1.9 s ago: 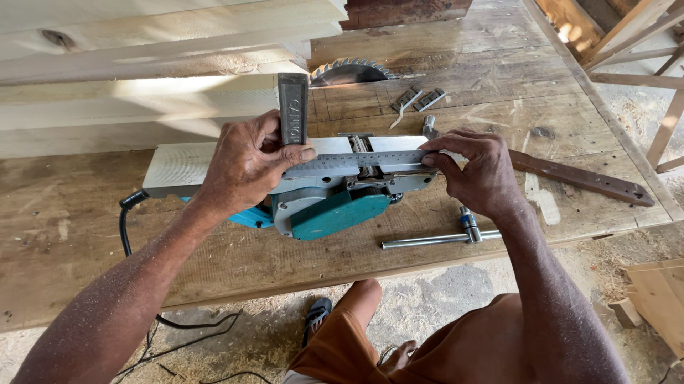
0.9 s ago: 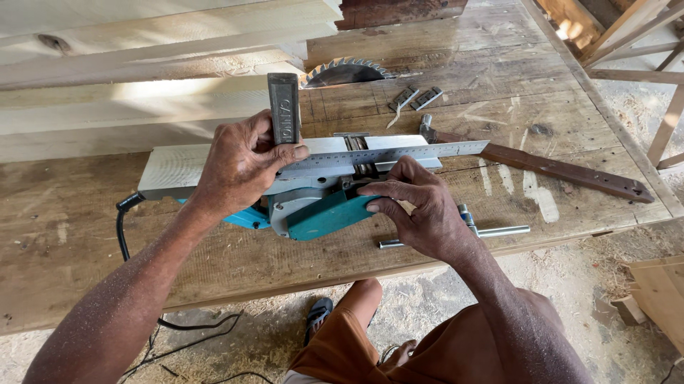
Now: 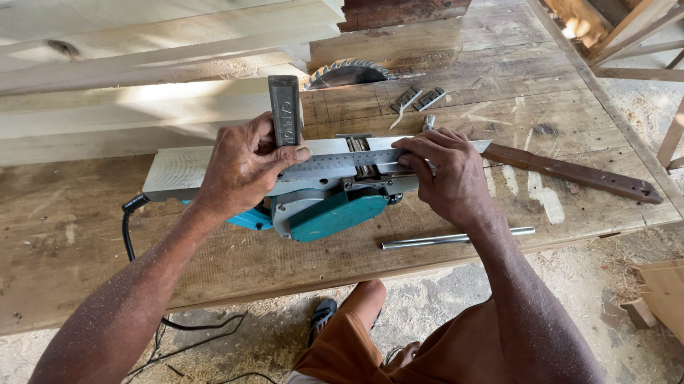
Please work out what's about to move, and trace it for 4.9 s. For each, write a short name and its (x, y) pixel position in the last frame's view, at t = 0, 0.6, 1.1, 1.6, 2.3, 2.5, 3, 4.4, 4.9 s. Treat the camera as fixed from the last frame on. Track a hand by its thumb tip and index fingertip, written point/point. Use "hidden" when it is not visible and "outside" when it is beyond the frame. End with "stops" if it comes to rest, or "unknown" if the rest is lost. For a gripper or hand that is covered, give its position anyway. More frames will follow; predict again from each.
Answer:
metal try square with dark handle: (347, 159) (348, 161) (348, 160) (345, 160) (347, 159) (345, 159) (334, 130) (339, 138) (340, 137)
left hand: (303, 158)/(293, 148) (305, 159)/(294, 151) (305, 157)/(297, 145) (304, 158)/(293, 148) (304, 155)/(294, 146) (305, 155)/(295, 145) (289, 124)/(283, 112) (296, 131)/(292, 121) (296, 131)/(293, 119)
right hand: (407, 158)/(398, 144) (403, 160)/(395, 145) (370, 213)/(363, 194) (367, 207)/(363, 192) (370, 206)/(364, 189) (370, 205)/(358, 189) (367, 206)/(363, 190) (372, 208)/(362, 193) (373, 206)/(360, 194)

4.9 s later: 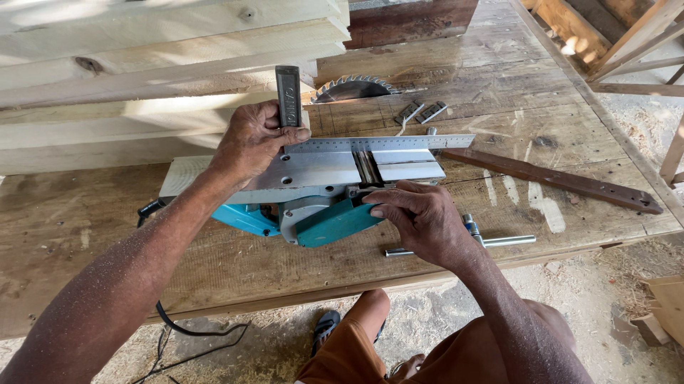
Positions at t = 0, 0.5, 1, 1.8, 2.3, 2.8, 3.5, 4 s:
right hand: (380, 210)/(367, 199) (417, 144)/(414, 127) (419, 143)/(413, 135) (415, 137)/(410, 127) (371, 223)/(365, 202) stops

